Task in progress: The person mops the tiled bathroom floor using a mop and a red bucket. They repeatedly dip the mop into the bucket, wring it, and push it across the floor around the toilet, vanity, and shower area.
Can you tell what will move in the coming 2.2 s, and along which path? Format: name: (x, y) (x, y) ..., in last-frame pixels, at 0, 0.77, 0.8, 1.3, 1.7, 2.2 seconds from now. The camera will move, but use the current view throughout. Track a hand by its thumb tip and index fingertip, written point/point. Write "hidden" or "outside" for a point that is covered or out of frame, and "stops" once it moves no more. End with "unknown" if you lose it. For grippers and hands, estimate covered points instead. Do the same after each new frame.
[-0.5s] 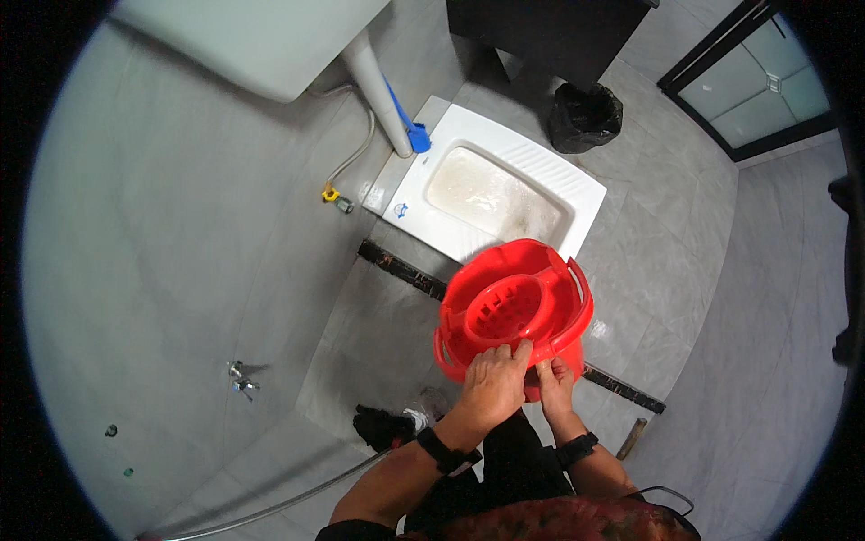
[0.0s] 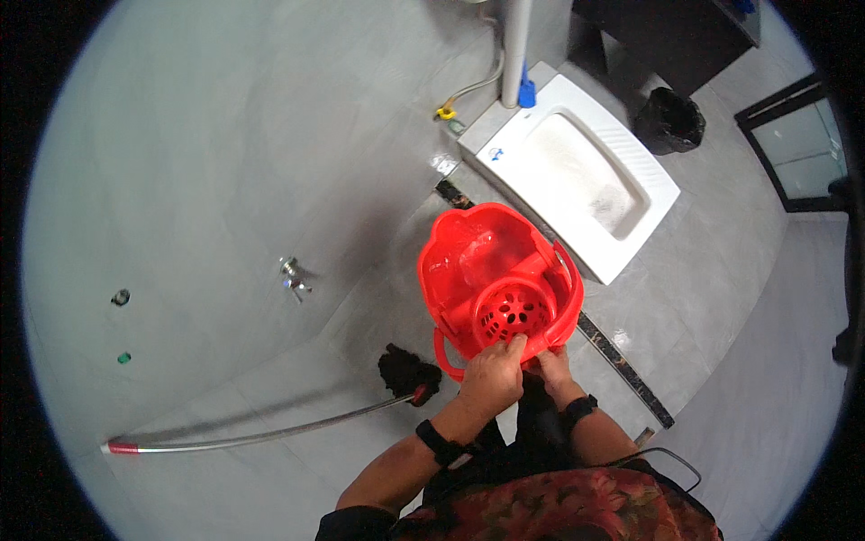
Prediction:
red mop bucket: (499, 288) (384, 310) (382, 310) (376, 308) (367, 303) (367, 303)
left hand: (516, 363)/(521, 336) (417, 360)/(409, 336) (414, 358)/(406, 335) (409, 360)/(404, 337) (306, 306)/(299, 300) (312, 286)/(309, 282)
right hand: (530, 344)/(541, 331) (431, 339)/(440, 331) (428, 338)/(436, 330) (426, 335)/(429, 325) (453, 338)/(457, 334) (511, 355)/(511, 357)

